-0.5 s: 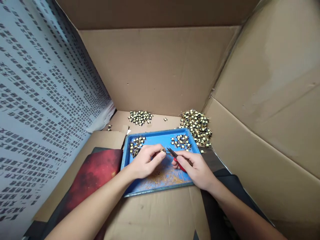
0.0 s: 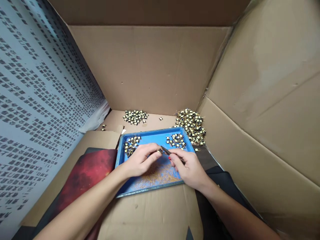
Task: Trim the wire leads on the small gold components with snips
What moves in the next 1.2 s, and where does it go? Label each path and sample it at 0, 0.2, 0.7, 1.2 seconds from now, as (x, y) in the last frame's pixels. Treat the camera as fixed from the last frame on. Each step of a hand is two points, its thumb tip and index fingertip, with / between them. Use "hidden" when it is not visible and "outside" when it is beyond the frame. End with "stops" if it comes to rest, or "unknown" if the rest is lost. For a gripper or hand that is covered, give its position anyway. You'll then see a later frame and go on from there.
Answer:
red-handled snips: (170, 155) (178, 146) (171, 155) hidden
small gold component: (160, 151) (169, 169) (158, 144) (155, 144)
left hand: (163, 156)/(164, 161) (167, 167)/(169, 171) (160, 148)/(162, 143) (156, 145)/(158, 147)
right hand: (172, 155)/(167, 158) (177, 148)/(172, 147) (169, 158)/(166, 152) (173, 160)/(161, 147)

